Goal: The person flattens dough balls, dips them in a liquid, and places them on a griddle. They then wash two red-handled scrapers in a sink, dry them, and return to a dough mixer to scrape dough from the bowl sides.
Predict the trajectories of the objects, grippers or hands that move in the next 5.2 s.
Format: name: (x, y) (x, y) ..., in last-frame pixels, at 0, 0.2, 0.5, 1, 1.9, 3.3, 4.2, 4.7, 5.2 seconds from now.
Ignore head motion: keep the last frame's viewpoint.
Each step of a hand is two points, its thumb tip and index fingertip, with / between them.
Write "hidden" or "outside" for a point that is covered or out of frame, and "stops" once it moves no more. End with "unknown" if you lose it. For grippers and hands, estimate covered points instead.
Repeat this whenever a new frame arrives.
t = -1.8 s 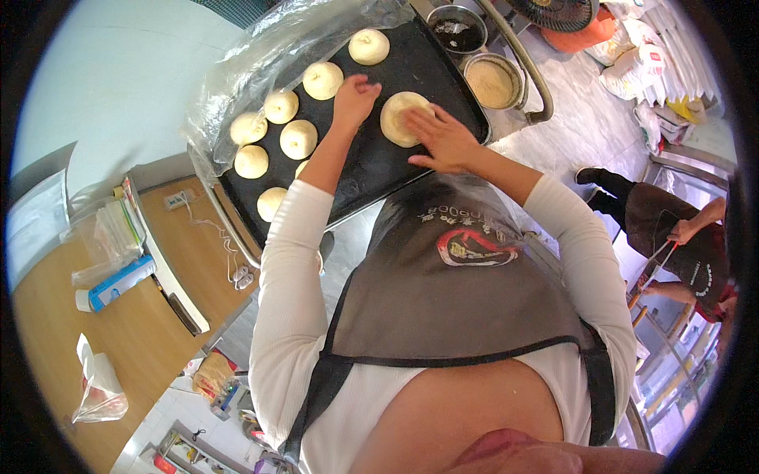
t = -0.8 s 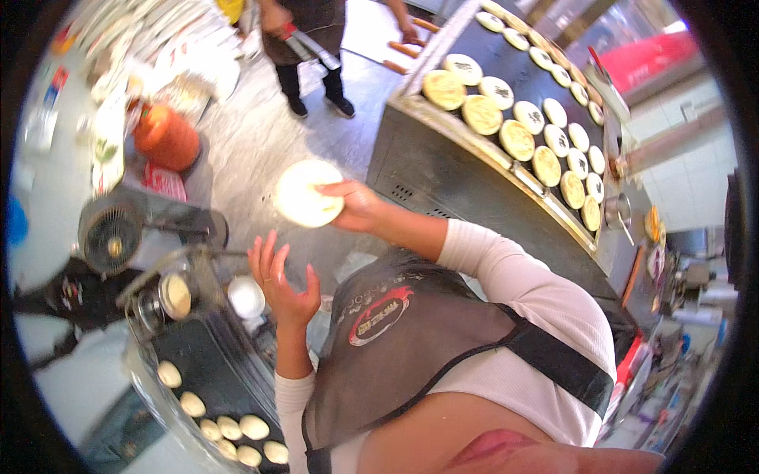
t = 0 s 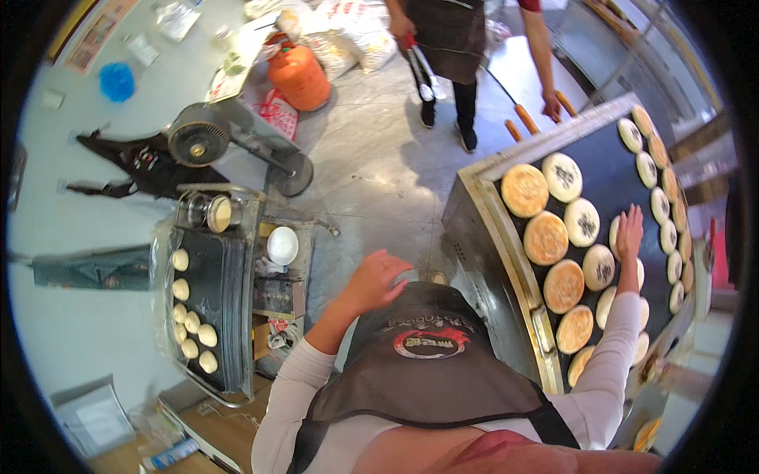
round dough ball: (180, 260) (180, 260) (180, 260) (194, 253) (211, 260) (212, 257) (603, 190) (596, 194) hidden
left hand: (404, 282)/(409, 267) (367, 275)/(364, 260) (224, 281)/(224, 278) (187, 245)/(190, 257) (222, 246)/(215, 232) (211, 257)/(208, 253) (416, 270)/(428, 253) (400, 271)/(409, 253) (225, 289)/(229, 287)
right hand: (625, 216)/(633, 205) (638, 211)/(648, 208) (606, 139)/(615, 129) (348, 171)/(343, 160) (259, 213)/(250, 214) (225, 256)/(234, 264) (603, 190)/(611, 176) (600, 176)/(618, 173) (549, 135)/(552, 118)

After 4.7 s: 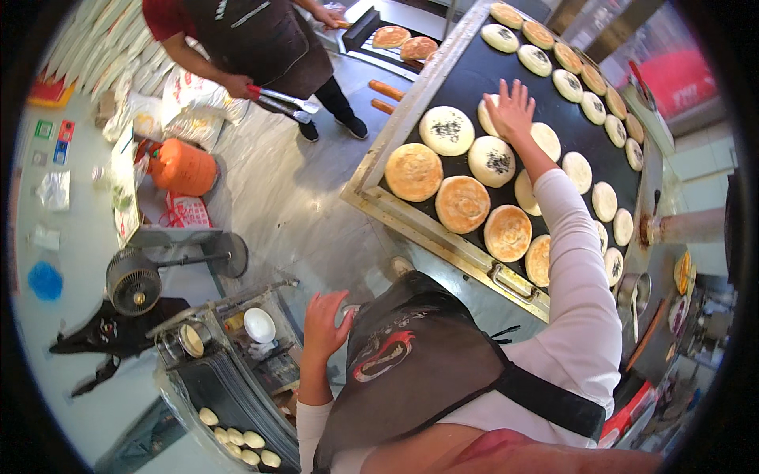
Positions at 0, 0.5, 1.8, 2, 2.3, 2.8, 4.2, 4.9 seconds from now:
round dough ball: (209, 416) (209, 416) (215, 388) (219, 385) (222, 385) (218, 385) (465, 73) (465, 91)
left hand: (349, 312)/(345, 294) (237, 398)/(239, 393) (204, 374)/(191, 373) (214, 366)/(201, 360) (221, 366)/(205, 358) (211, 386)/(213, 388) (336, 296)/(334, 281) (325, 292)/(326, 280)
right hand: (489, 97)/(507, 82) (405, 106)/(399, 86) (220, 317)/(215, 323) (221, 315)/(218, 320) (216, 323)/(213, 324) (234, 388)/(216, 380) (456, 90)/(462, 63) (490, 125)/(503, 105)

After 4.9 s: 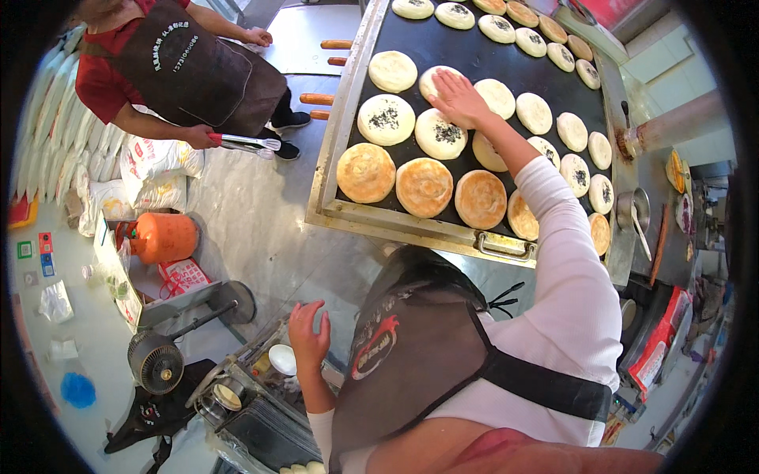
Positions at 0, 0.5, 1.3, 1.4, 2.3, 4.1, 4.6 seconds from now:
round dough ball: hidden hidden hidden hidden (319, 462) (267, 437) (240, 424)
left hand: (325, 315)/(321, 304) (326, 316)/(324, 307) (280, 409)/(278, 405) (293, 438)/(291, 434) (323, 454)/(323, 452) (275, 427)/(283, 427) (259, 416)/(249, 418)
right hand: (428, 97)/(436, 72) (452, 74)/(464, 56) (266, 172)/(261, 154) (240, 241)/(233, 228) (243, 367)/(236, 371) (290, 425)/(274, 427) (242, 403)/(247, 408)

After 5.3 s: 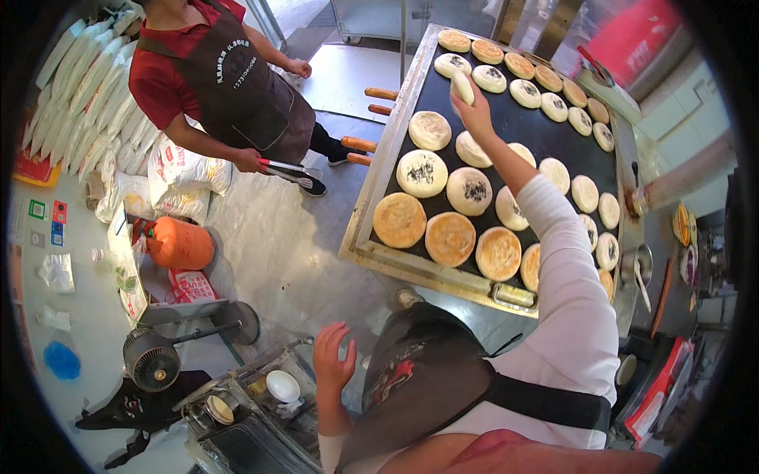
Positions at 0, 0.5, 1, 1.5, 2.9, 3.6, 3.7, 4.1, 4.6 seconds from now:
round dough ball: (463, 87) (449, 92) hidden hidden hidden hidden hidden (445, 96) (445, 96)
round dough ball: outside outside outside outside (253, 463) (241, 459) (239, 448) (341, 281) (482, 110)
left hand: (350, 343)/(345, 332) (326, 363)/(317, 356) outside outside (237, 452)/(236, 452) (257, 445)/(251, 444) (265, 438)/(253, 438) (331, 393)/(318, 384) (384, 365)/(380, 353)
right hand: (449, 99)/(457, 80) (422, 95)/(426, 82) (262, 233)/(250, 225) (253, 374)/(244, 372) (275, 456)/(261, 456) (249, 430)/(260, 433) (242, 415)/(247, 426) (353, 264)/(339, 252) (475, 119)/(472, 104)

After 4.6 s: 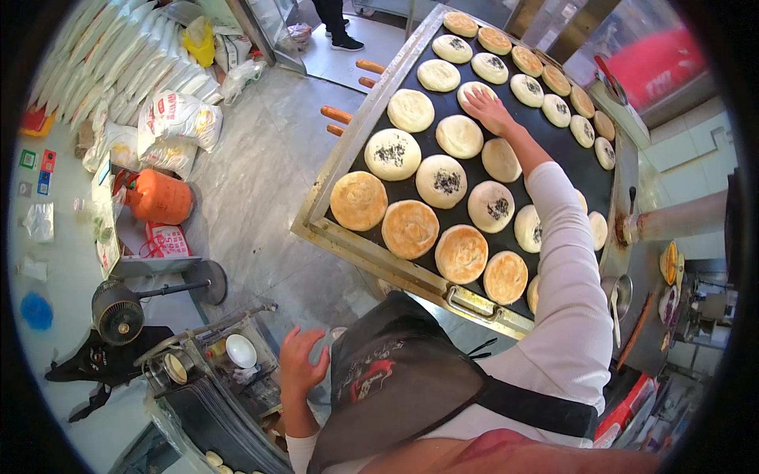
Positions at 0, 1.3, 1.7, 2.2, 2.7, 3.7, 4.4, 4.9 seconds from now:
round dough ball: hidden (267, 470) (240, 451) (211, 418) (214, 417) (208, 416) (410, 214) (510, 116)
left hand: (325, 348)/(322, 335) outside (233, 447)/(235, 446) (199, 404)/(188, 401) (209, 399)/(194, 391) (211, 415)/(208, 414) (314, 363)/(307, 353) (343, 371)/(339, 362)
right hand: (467, 106)/(467, 91) (199, 339)/(194, 337) (198, 351)/(189, 355) (200, 344)/(197, 348) (195, 353)/(192, 353) (216, 407)/(226, 402) (416, 209)/(406, 193) (497, 131)/(498, 110)

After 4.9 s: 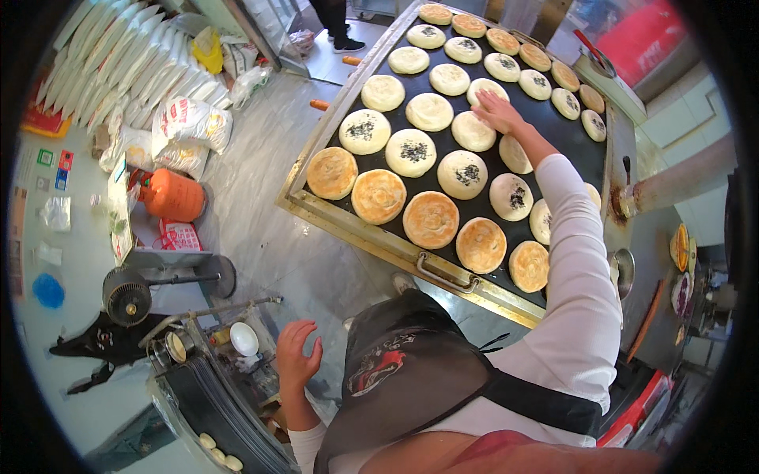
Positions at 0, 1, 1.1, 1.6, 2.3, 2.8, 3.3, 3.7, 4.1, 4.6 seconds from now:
round dough ball: hidden (244, 454) (247, 452) (204, 408) (205, 399) (200, 403) (209, 389) (188, 368) (392, 192) (529, 116)
left hand: (318, 340)/(313, 329) (239, 464)/(248, 465) (238, 459)/(250, 460) (202, 408)/(201, 407) (205, 381)/(193, 373) (185, 393)/(186, 392) (210, 391)/(210, 391) (227, 382)/(204, 373) (315, 341)/(310, 329) (351, 341)/(350, 327)
right hand: (474, 110)/(477, 91) (226, 241)/(220, 231) (219, 253)/(214, 246) (199, 331)/(192, 335) (205, 326)/(204, 329) (216, 403)/(205, 400) (216, 405)/(210, 395) (192, 349)/(192, 353) (410, 177)/(402, 167) (512, 126)/(519, 110)

